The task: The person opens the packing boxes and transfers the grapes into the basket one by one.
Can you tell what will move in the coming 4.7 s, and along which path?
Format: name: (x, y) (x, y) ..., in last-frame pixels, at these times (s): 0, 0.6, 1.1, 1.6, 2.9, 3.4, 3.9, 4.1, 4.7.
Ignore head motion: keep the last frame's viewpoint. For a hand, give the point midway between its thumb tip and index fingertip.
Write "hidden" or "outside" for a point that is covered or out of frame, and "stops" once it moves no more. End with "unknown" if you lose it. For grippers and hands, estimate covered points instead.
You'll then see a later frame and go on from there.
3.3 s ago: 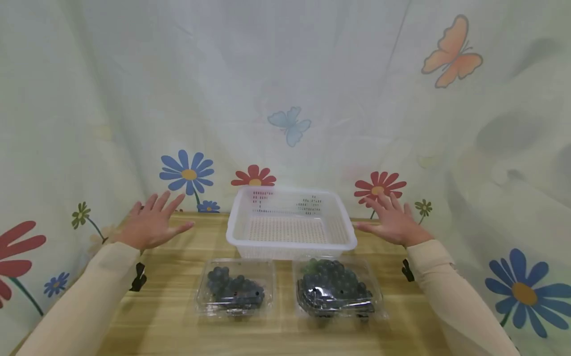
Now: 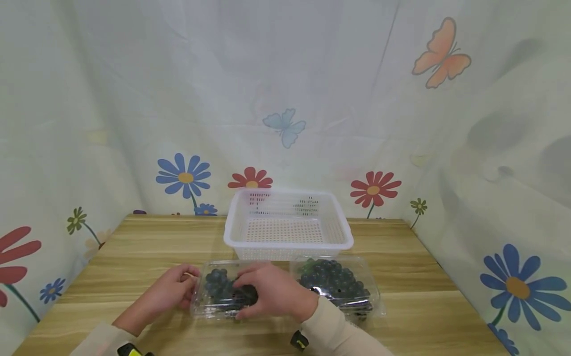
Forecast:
right hand: (231, 298) (230, 300) (233, 302) (230, 303) (222, 299) (220, 297) (220, 296) (220, 296) (224, 299)

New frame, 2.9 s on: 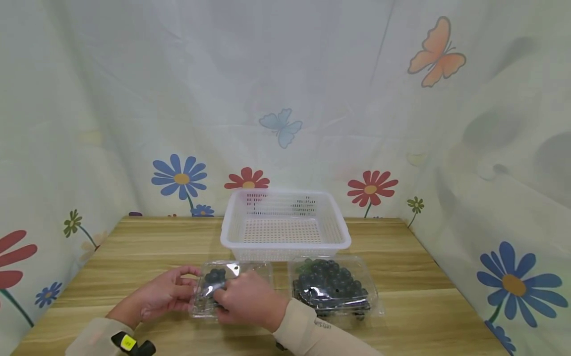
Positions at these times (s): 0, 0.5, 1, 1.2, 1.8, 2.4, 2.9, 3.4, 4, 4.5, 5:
small bunch of dark grapes: (226, 291) (226, 291) (226, 291) (226, 291) (226, 291) (226, 291) (226, 291) (226, 291) (229, 295) (225, 300) (220, 302)
right hand: (219, 301) (217, 299) (217, 298) (217, 298) (222, 300) (234, 297) (241, 296) (243, 295) (241, 289) (228, 273) (231, 265)

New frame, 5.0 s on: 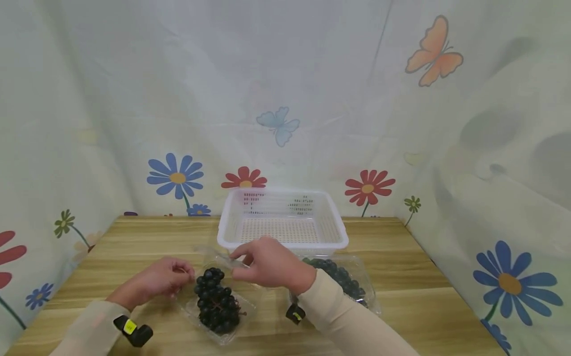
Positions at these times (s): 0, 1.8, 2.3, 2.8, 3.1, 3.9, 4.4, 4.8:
clear plastic clamshell box: (225, 293) (220, 304) (218, 303) (210, 301) stops
small bunch of dark grapes: (217, 303) (199, 308) (195, 307) (186, 300) stops
left hand: (193, 276) (182, 272) (172, 290) (163, 283) (163, 282) (164, 280) stops
right hand: (228, 265) (267, 265) (264, 272) (263, 278) (263, 280) (269, 271) (254, 272) (235, 274)

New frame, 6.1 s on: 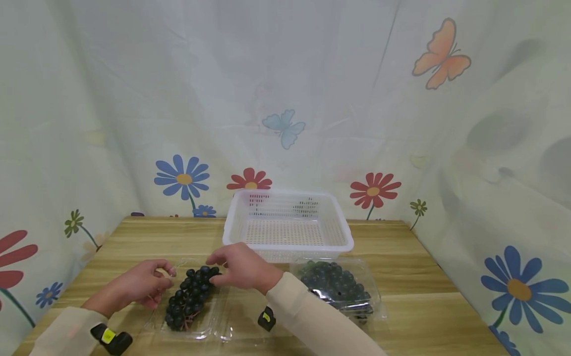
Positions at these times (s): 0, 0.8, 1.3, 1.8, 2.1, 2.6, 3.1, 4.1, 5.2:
right hand: (206, 269) (198, 279) (197, 281) (199, 285) (200, 289) (198, 290) (197, 289) (184, 282) (183, 285)

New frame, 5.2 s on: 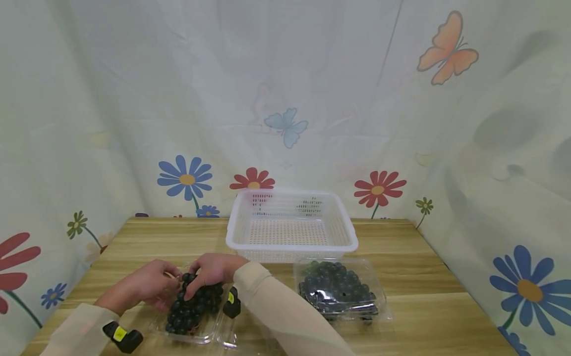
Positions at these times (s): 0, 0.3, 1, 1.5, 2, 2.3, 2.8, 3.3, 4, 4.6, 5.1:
small bunch of dark grapes: (194, 302) (194, 299) (197, 287) (203, 273) (222, 249) (239, 233) (254, 216) (260, 211) (266, 216) (267, 220) (269, 226)
right hand: (186, 287) (186, 285) (194, 270) (202, 255) (223, 232) (238, 219) (253, 202) (259, 200) (265, 206) (267, 207) (269, 212)

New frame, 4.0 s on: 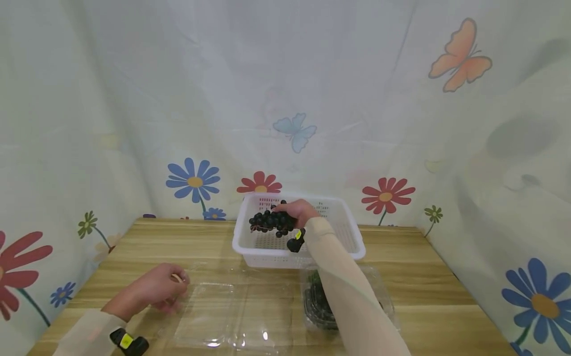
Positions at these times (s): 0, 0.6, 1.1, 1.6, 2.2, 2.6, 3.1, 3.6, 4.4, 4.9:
small bunch of dark grapes: (273, 221) (274, 224) (276, 230) (276, 234) stops
left hand: (185, 284) (186, 284) (188, 283) (188, 284) (187, 283) (187, 283) (185, 271) (195, 265) (177, 280) (183, 267)
right hand: (271, 209) (274, 211) (275, 216) (276, 217) (279, 215) (278, 210) (276, 206) (281, 211) (298, 222) (310, 231)

